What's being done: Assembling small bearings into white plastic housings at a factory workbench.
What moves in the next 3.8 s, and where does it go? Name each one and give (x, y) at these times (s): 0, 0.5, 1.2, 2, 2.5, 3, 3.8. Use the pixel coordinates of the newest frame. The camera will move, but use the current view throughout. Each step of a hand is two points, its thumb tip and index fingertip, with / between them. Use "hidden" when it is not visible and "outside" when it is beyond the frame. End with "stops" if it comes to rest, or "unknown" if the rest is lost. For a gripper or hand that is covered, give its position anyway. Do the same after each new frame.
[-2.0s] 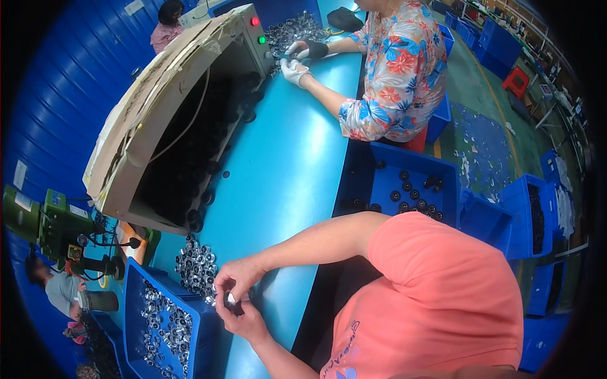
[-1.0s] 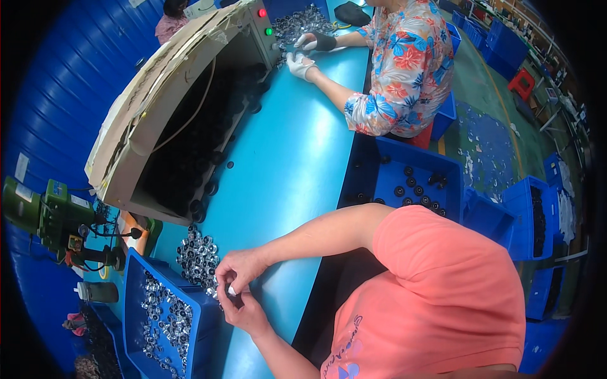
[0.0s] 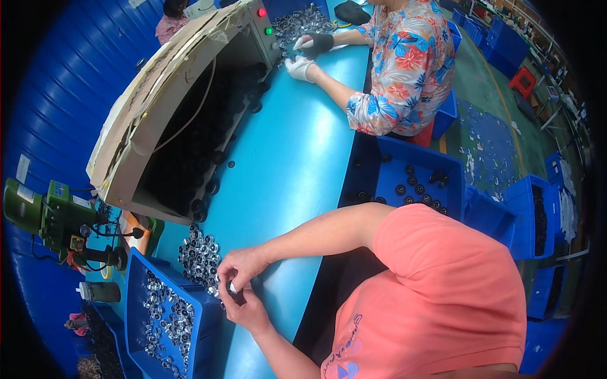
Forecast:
right hand: (236, 291)/(230, 286) (237, 292)/(231, 287) (236, 291)/(231, 286) (231, 274)/(232, 280) (235, 280)/(236, 280) (236, 286)/(230, 283) (234, 291)/(232, 285)

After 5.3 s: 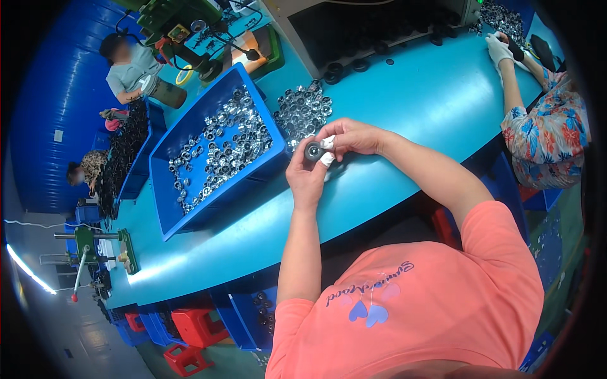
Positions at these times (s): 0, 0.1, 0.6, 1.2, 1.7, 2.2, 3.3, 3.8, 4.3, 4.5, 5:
black rubber wheel with metal bearing: (314, 152) (311, 151) (314, 159) (315, 161) (315, 160) (306, 170) hidden hidden hidden hidden hidden
black rubber ring housing: (331, 78) (331, 78) (331, 78) (331, 78) (331, 78) (331, 78) (329, 77) (329, 170) (301, 205) (301, 210) (315, 204)
left hand: (326, 154)/(314, 137) (316, 153)/(311, 139) (294, 155)/(323, 145) (313, 164)/(315, 154) (327, 170)/(307, 149) (290, 175)/(316, 160) (263, 274)/(256, 261) (322, 176)/(325, 155) (280, 210)/(298, 189) (280, 214)/(298, 194) (329, 208)/(305, 193)
right hand: (324, 146)/(316, 146) (326, 145)/(317, 143) (326, 164)/(311, 151) (324, 163)/(318, 157) (324, 159)/(315, 154) (326, 154)/(317, 149) (340, 80)/(337, 72) (340, 183)/(334, 173) (310, 177)/(296, 174) (310, 176)/(299, 172) (333, 148)/(322, 142)

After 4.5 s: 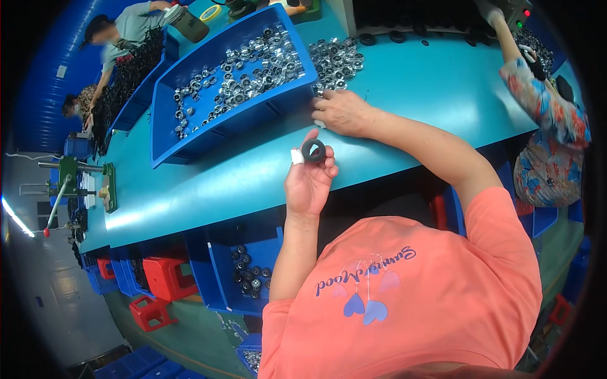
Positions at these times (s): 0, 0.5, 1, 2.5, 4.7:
black rubber ring housing: (313, 152) (334, 145) (335, 142) (352, 143) (344, 136)
small silver metal bearing: hidden hidden (350, 127) (357, 146) hidden
left hand: (291, 149)/(315, 133) (347, 152)/(325, 131) (350, 149)/(331, 130) (350, 153)/(350, 152) (338, 139)/(335, 126)
right hand: (326, 123)/(316, 116) (359, 97)/(349, 90) (361, 133)/(342, 128) (354, 147)/(356, 149) (351, 147)/(343, 131)

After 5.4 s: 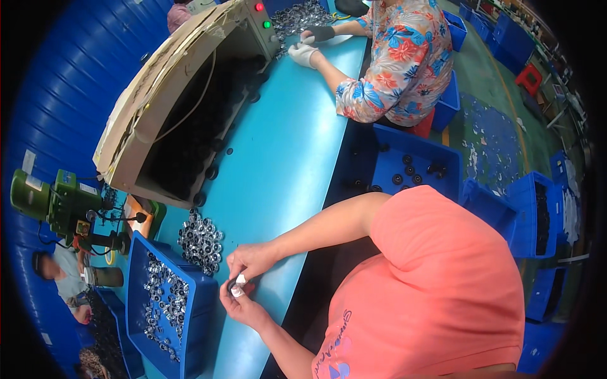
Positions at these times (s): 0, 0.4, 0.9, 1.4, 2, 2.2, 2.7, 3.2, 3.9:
left hand: (232, 288)/(228, 281) (232, 289)/(225, 281) (237, 287)/(225, 280) (239, 284)/(224, 278) (244, 283)/(225, 277) (244, 281)/(226, 278) (243, 285)/(223, 278) (236, 290)/(225, 280) (238, 289)/(226, 281)

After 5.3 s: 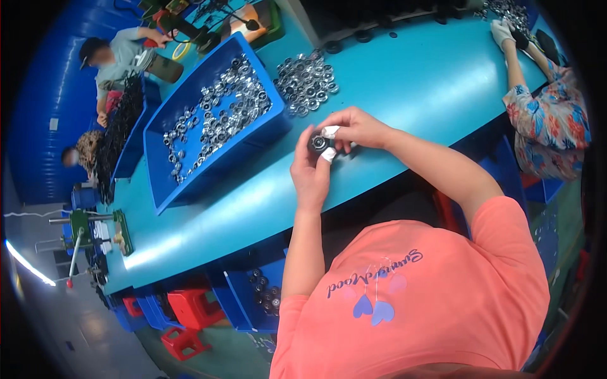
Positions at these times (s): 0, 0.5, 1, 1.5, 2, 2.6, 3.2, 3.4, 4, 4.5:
left hand: (330, 152)/(311, 129) (324, 154)/(317, 129) (328, 151)/(315, 129) (329, 151)/(316, 129) (332, 151)/(315, 131) (333, 151)/(318, 130) (334, 154)/(315, 136) (332, 153)/(312, 137) (329, 154)/(313, 142) (252, 289)/(237, 286)
right hand: (327, 138)/(317, 136) (324, 145)/(323, 137) (324, 141)/(318, 137) (326, 144)/(321, 138) (326, 133)/(321, 138) (328, 134)/(321, 137) (327, 135)/(320, 138) (327, 138)/(321, 142) (332, 150)/(324, 146) (356, 52)/(362, 41)

